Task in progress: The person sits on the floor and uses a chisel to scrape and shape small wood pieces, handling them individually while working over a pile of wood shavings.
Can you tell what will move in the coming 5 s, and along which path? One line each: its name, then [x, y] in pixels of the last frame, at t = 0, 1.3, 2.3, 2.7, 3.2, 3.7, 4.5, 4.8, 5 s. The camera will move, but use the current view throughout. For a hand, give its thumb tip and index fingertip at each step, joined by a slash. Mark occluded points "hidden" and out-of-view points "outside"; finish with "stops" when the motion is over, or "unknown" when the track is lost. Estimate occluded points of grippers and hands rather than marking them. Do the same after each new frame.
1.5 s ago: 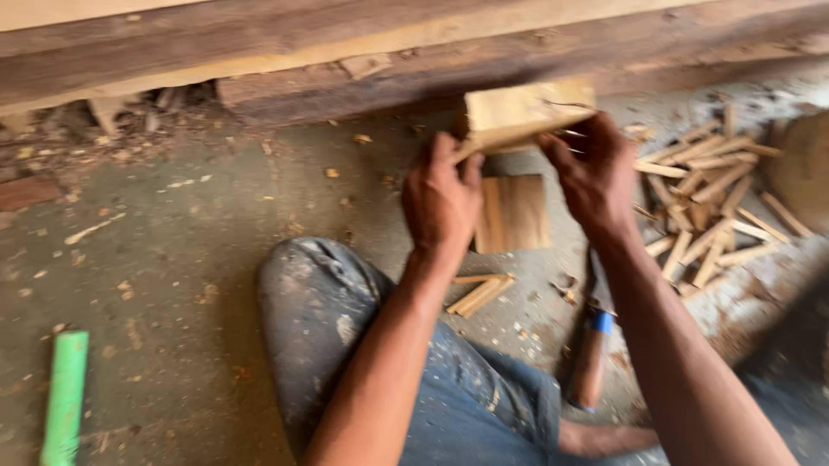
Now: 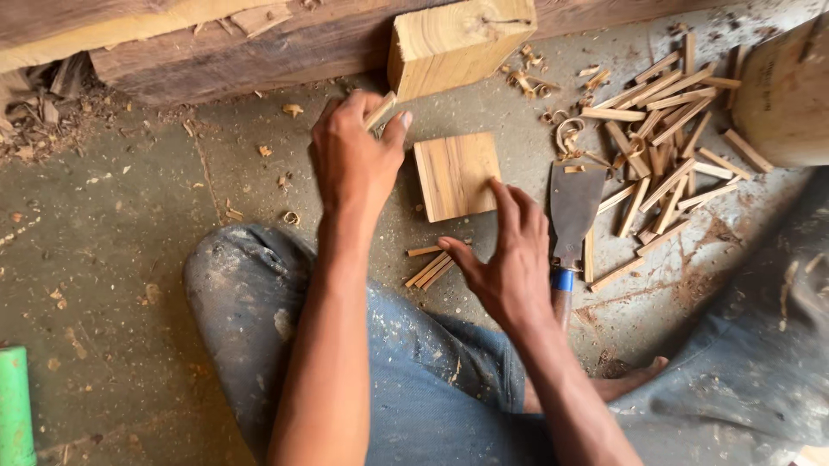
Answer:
flat square wooden board: [457, 176] [475, 119] stops
wide chisel with blue collar: [565, 259] [565, 259] [565, 259] [561, 265] [574, 280] [522, 279] stops
thin wooden stick: [380, 111] [398, 119] [437, 121] [438, 112] [445, 113] [442, 124] [456, 124] [464, 117] [486, 123]
left hand: [403, 117]/[383, 110] [430, 131]/[399, 108] [435, 113]/[425, 116] [426, 93]/[414, 112] [424, 150]/[416, 143] [443, 124]/[435, 121] [452, 132]/[447, 123] [469, 128]/[469, 108] [478, 136]/[493, 113]
right hand: [441, 244]/[500, 180] [486, 179]/[538, 110] [534, 324]/[570, 284] [529, 305]/[564, 270] [543, 333]/[548, 311] [510, 334]/[518, 308] [506, 328]/[510, 306] stops

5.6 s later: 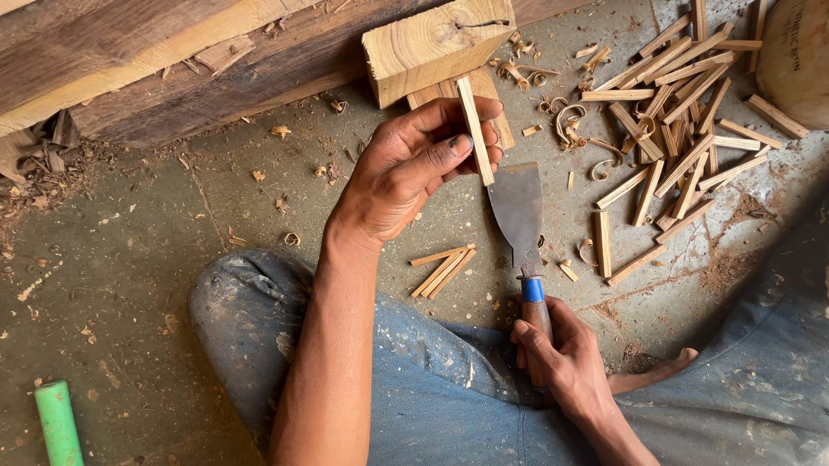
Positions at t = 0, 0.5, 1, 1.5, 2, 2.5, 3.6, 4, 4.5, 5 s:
wide chisel with blue collar: [530, 272] [528, 273] [527, 273] [534, 278] [505, 266] [507, 268] [505, 268] [507, 267] [500, 273] [500, 280]
thin wooden stick: [475, 131] [443, 129] [438, 124] stops
left hand: [469, 145]/[495, 112] [438, 136]/[436, 118] [433, 132]/[426, 131] [438, 123]/[438, 130] [441, 119]/[435, 124] [444, 121]/[435, 127] [445, 120]/[436, 128] [441, 121]/[432, 129] [521, 320]/[482, 243] [523, 319]/[486, 238]
right hand: [519, 324]/[519, 308] [519, 326]/[518, 306] [517, 325]/[520, 303] [526, 345]/[543, 294] [523, 320]/[529, 270] [525, 321]/[529, 272] [524, 320]/[526, 273] [526, 317]/[527, 273] [518, 317]/[507, 297] [510, 304]/[502, 291]

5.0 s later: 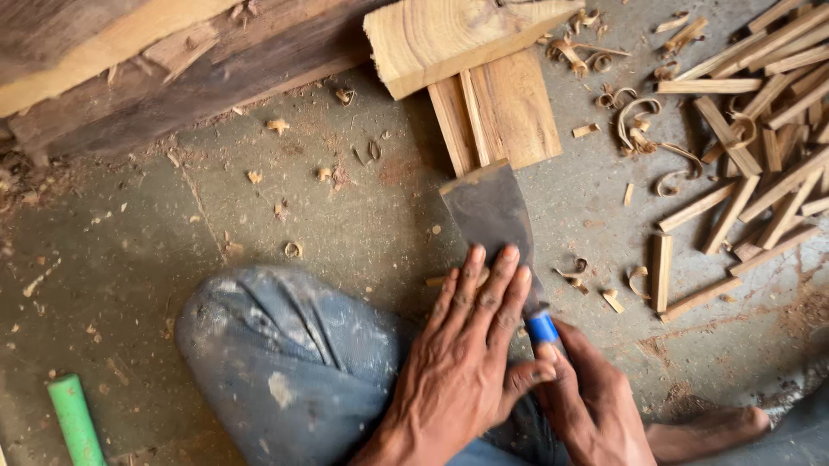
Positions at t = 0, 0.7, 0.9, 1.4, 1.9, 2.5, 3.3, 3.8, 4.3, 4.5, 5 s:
wide chisel with blue collar: [532, 307] [532, 291] [521, 269] [526, 249] [510, 206] [645, 290] [670, 374] [732, 387] [727, 376] [727, 374] [690, 345]
thin wooden stick: [474, 119] [474, 119] [474, 119] [474, 119] [474, 119] [474, 119] [474, 119] [541, 86] [683, 189] [639, 229] [452, 115]
left hand: [557, 360]/[518, 257] [557, 347]/[521, 259] [549, 314]/[512, 223] [552, 288]/[517, 196] [471, 203]/[462, 169] [478, 176]/[469, 152] [706, 174]/[696, 138] [501, 43]/[528, 58] [640, 165]/[652, 117] [607, 210]/[609, 160] [437, 102]/[435, 65]
right hand: [541, 332]/[533, 309] [551, 338]/[539, 307] [539, 305]/[523, 285] [540, 277]/[524, 263] [528, 241]/[497, 250] [668, 330]/[607, 321] [695, 402]/[645, 449] [741, 434]/[683, 458] [733, 420]/[677, 441] [734, 416]/[678, 437] [698, 384]/[647, 400]

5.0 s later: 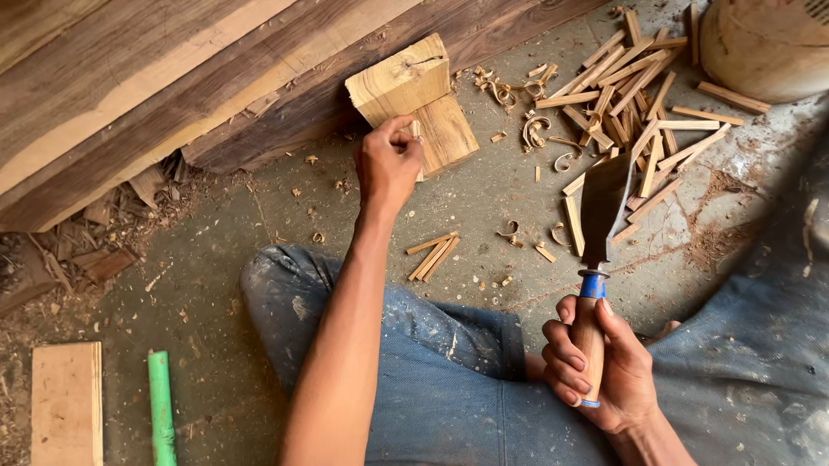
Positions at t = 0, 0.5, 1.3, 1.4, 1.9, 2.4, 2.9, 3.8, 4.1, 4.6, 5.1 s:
wide chisel with blue collar: [593, 271] [586, 271] [580, 271] [578, 271] [526, 276] [480, 248] [489, 248] [499, 282] [490, 263] [482, 253] [496, 275]
thin wooden stick: [417, 145] [419, 169] [419, 150] [421, 149] [420, 139] [429, 133] [430, 136] [414, 139] stops
left hand: [413, 143]/[410, 122] [414, 142]/[416, 144] [421, 154]/[412, 154] [426, 157]/[419, 161] [423, 142]/[416, 151] [436, 137]/[426, 152] [435, 139]/[427, 150] [492, 294]/[469, 236] [493, 286]/[467, 230] [495, 277]/[464, 223] [495, 287]/[471, 235]
right hand: [607, 301]/[572, 319] [597, 301]/[564, 316] [591, 302]/[560, 316] [589, 302]/[559, 317] [522, 322]/[520, 322] [487, 287]/[490, 257] [495, 273]/[495, 259] [520, 317]/[522, 303] [509, 297]/[507, 290] [496, 280]/[490, 274] [518, 311]/[514, 300]

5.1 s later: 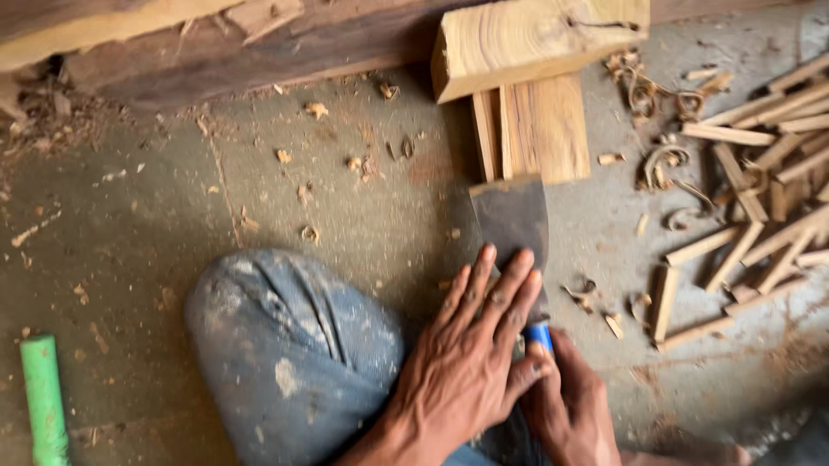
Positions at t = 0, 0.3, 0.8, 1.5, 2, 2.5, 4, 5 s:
wide chisel with blue collar: [534, 318] [571, 277] [535, 302] [541, 290] [542, 294] [537, 227] [688, 354] [665, 396]
thin wooden stick: [505, 133] [505, 133] [505, 133] [505, 133] [505, 133] hidden [537, 195] [523, 254]
left hand: [549, 359]/[526, 273] [603, 325]/[552, 241] [546, 346]/[526, 263] [561, 326]/[539, 241] [578, 330]/[551, 235] [545, 259]/[537, 192] [531, 189]/[536, 174] [523, 245]/[519, 227]
right hand: [542, 359]/[532, 334] [588, 310]/[568, 315] [545, 339]/[534, 322] [549, 311]/[540, 322] [546, 307]/[539, 316] [549, 252]/[527, 287] [706, 379]/[646, 397] [660, 452]/[630, 451]

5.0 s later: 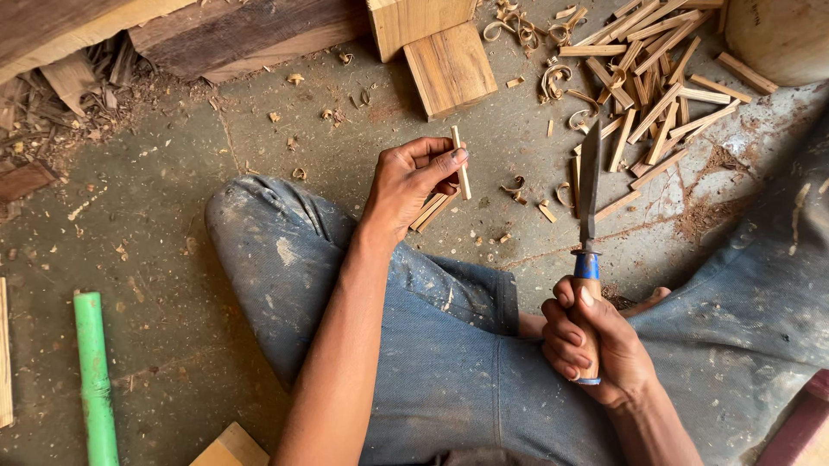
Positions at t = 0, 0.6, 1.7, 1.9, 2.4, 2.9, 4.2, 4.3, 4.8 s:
wide chisel with blue collar: [587, 250] [566, 250] [464, 141] [463, 136] [602, 253] [605, 235] [616, 234] stops
thin wooden stick: [461, 162] [433, 71] hidden hidden [437, 57] [434, 56] [433, 149] [436, 155] [432, 176]
left hand: [461, 158]/[461, 151] [440, 58]/[426, 62] [473, 159]/[453, 100] [471, 148]/[453, 90] [457, 79]/[428, 70] [430, 74]/[421, 44] [434, 160]/[435, 145] [439, 162]/[438, 149] [422, 185]/[421, 175]
right hand: [590, 293]/[571, 305] [576, 278]/[542, 296] [470, 156]/[467, 200] [471, 147]/[467, 186] [602, 286]/[579, 297] [594, 269]/[579, 276] [607, 269]/[589, 275] [607, 270]/[588, 276] [601, 272]/[585, 276]

